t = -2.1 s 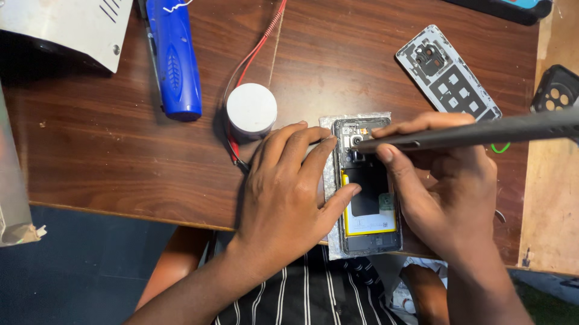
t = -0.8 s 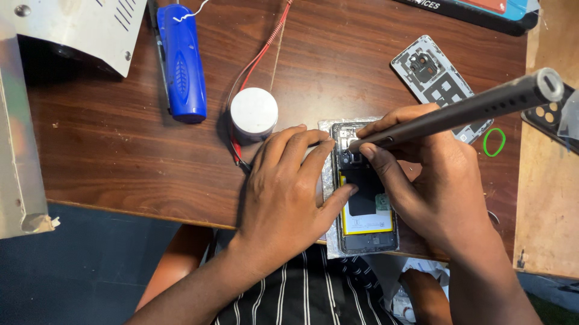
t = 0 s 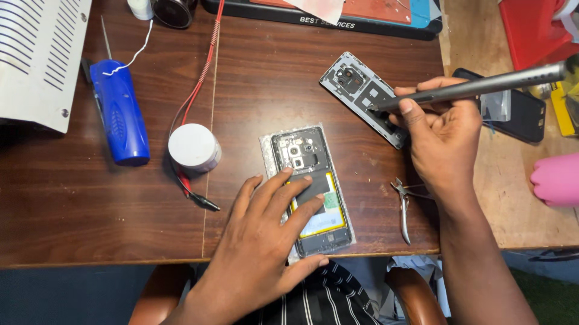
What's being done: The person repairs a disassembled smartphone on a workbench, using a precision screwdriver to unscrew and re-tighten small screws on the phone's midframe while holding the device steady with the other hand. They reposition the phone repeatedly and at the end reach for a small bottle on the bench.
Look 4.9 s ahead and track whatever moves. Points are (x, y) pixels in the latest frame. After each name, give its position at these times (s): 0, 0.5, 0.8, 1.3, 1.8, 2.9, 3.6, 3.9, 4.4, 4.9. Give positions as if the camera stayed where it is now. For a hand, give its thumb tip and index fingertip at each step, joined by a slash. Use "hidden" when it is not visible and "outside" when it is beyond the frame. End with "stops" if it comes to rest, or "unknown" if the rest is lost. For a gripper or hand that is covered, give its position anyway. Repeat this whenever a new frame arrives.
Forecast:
silver electric precision screwdriver: (479, 87) (464, 152) (451, 168) (440, 173) (434, 188) (437, 221) (439, 215) (439, 216) (442, 217) (444, 222)
opened smartphone with exposed battery: (313, 192) (313, 192) (313, 192) (313, 192) (313, 192) (301, 175) (307, 178) (310, 179) (312, 180) (313, 183)
left hand: (323, 263)/(317, 199) (328, 203)/(319, 175) (339, 200)/(326, 177) (325, 194)/(322, 185) (326, 206)/(322, 196) (304, 250)/(298, 210) (309, 249)/(310, 228) (315, 248)/(314, 229) stops
right hand: (406, 102)/(425, 85) (420, 156)/(430, 142) (407, 176)/(414, 158) (392, 183)/(406, 163) (381, 194)/(403, 180) (377, 222)/(395, 201) (372, 222)/(382, 202) (376, 222)/(389, 202) (378, 223)/(392, 203) (380, 226)/(394, 207)

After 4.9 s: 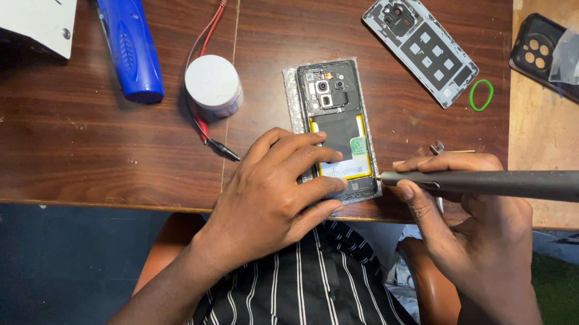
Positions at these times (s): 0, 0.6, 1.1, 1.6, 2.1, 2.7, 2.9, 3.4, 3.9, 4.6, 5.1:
silver electric precision screwdriver: (490, 182) (503, 197) (543, 135) (570, 52) (492, 124) (482, 150) (480, 157) (458, 198) (459, 191) (462, 193) (471, 189)
opened smartphone with exposed battery: (337, 133) (339, 135) (336, 135) (339, 134) (339, 134) (339, 134) (339, 134) (342, 137) (350, 139) (356, 140) (361, 141)
left hand: (337, 207)/(337, 187) (337, 208)/(337, 188) (336, 207)/(336, 187) (335, 203)/(333, 185) (357, 169)/(350, 144) (346, 171)/(339, 166) (343, 174)/(337, 170) (331, 211)/(320, 163) (338, 214)/(326, 165) (342, 213)/(333, 166) (347, 215)/(338, 168)
right hand: (410, 185)/(430, 164) (405, 192)/(422, 171) (445, 150)/(466, 130) (495, 54)/(518, 42) (440, 135)/(444, 116) (423, 158)/(441, 143) (415, 162)/(439, 150) (382, 201)/(404, 174) (379, 201)/(398, 175) (368, 199)/(382, 184) (374, 203)/(384, 186)

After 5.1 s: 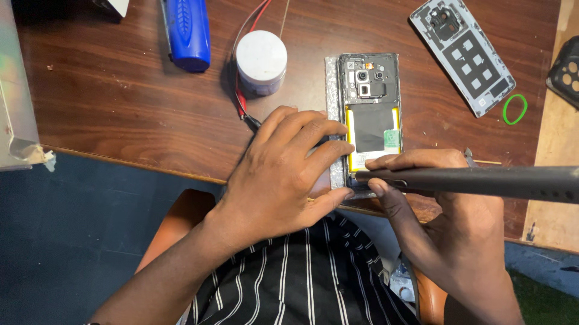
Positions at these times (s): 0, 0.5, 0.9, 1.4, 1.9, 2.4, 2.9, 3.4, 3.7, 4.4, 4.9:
silver electric precision screwdriver: (475, 181) (483, 192) outside outside outside (553, 141) outside outside (551, 137) (546, 148) (541, 157)
opened smartphone with exposed battery: (372, 124) (374, 125) (372, 117) (371, 117) (369, 117) (366, 114) stops
left hand: (346, 198)/(345, 148) (344, 196)/(345, 147) (339, 186)/(341, 140) (342, 188)/(345, 156) (339, 186)/(343, 158) (394, 148)/(391, 127) (397, 137)/(393, 129) (395, 133)/(400, 117) (406, 146)/(418, 118) (409, 154)/(407, 149) (405, 160)/(404, 152)
right hand: (375, 187)/(388, 168) (376, 190)/(387, 172) (552, 92)/outside (545, 98)/(574, 91) (542, 100)/(570, 93) (482, 137)/(503, 122) (536, 89)/(565, 81) (552, 88)/(575, 80) (512, 134)/(517, 119) (499, 148)/(500, 132) (503, 153)/(507, 145)

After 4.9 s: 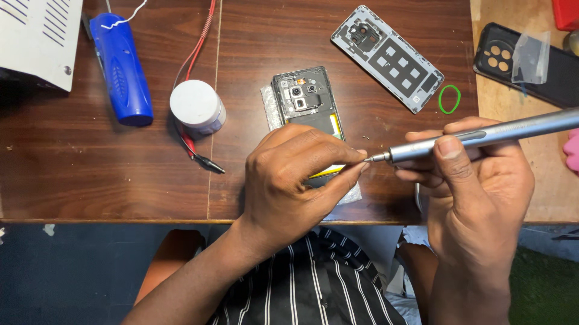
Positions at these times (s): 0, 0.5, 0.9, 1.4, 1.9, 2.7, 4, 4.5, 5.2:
silver electric precision screwdriver: (484, 136) (468, 169) (449, 169) (448, 168) (447, 169) (446, 176) (448, 174) (447, 173) (437, 184)
left hand: (360, 165)/(355, 158) (302, 166)/(303, 144) (313, 201)/(311, 184) (312, 201)/(309, 186) (312, 201)/(307, 188) (313, 201)/(307, 190) (320, 215)/(330, 191) (320, 209)/(321, 190) (320, 207)/(322, 187)
right hand: (450, 140)/(453, 131) (432, 168)/(458, 161) (407, 174)/(419, 164) (405, 174)/(415, 163) (403, 175)/(416, 163) (401, 181)/(416, 167) (405, 180)/(420, 168) (399, 179)/(415, 167) (368, 196)/(382, 173)

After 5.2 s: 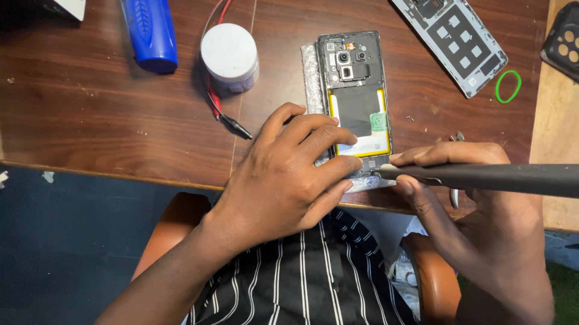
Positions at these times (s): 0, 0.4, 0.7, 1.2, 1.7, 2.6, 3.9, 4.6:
silver electric precision screwdriver: (489, 177) (488, 176) (489, 175) (547, 122) (568, 96) (510, 141) (495, 166) (485, 153)
left hand: (346, 186)/(353, 165) (345, 188)/(353, 166) (345, 187)/(354, 164) (346, 188)/(351, 167) (345, 187)/(349, 168) (378, 167)/(373, 156) (342, 154)/(347, 133) (345, 155)/(347, 134)
right hand: (402, 181)/(425, 158) (403, 180)/(427, 157) (401, 180)/(425, 156) (485, 118)/(514, 105) (515, 94)/(535, 83) (474, 146)/(469, 136) (424, 162)/(455, 145) (403, 159)/(423, 137)

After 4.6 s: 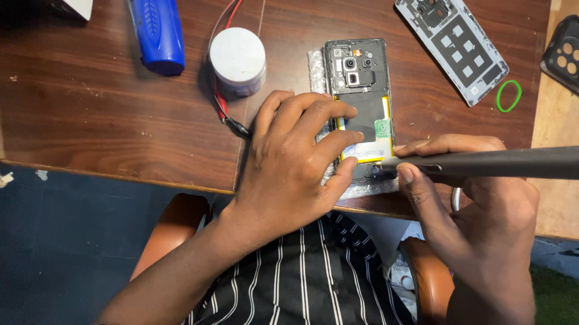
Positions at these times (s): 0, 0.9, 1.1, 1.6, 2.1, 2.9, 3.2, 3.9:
silver electric precision screwdriver: (487, 163) outside outside outside outside (531, 110) (486, 124) (484, 132)
left hand: (347, 161)/(350, 141) (344, 151)/(351, 138) (345, 151)/(351, 138) (345, 149)/(350, 139) (346, 145)/(345, 138) (349, 151)/(345, 131) (354, 160)/(350, 135) (349, 156)/(345, 149)
right hand: (406, 167)/(426, 146) (545, 73)/outside (538, 62)/(570, 46) (514, 38)/(540, 20) (536, 45)/(563, 30) (490, 115)/(484, 107) (443, 132)/(437, 115) (443, 138)/(438, 123)

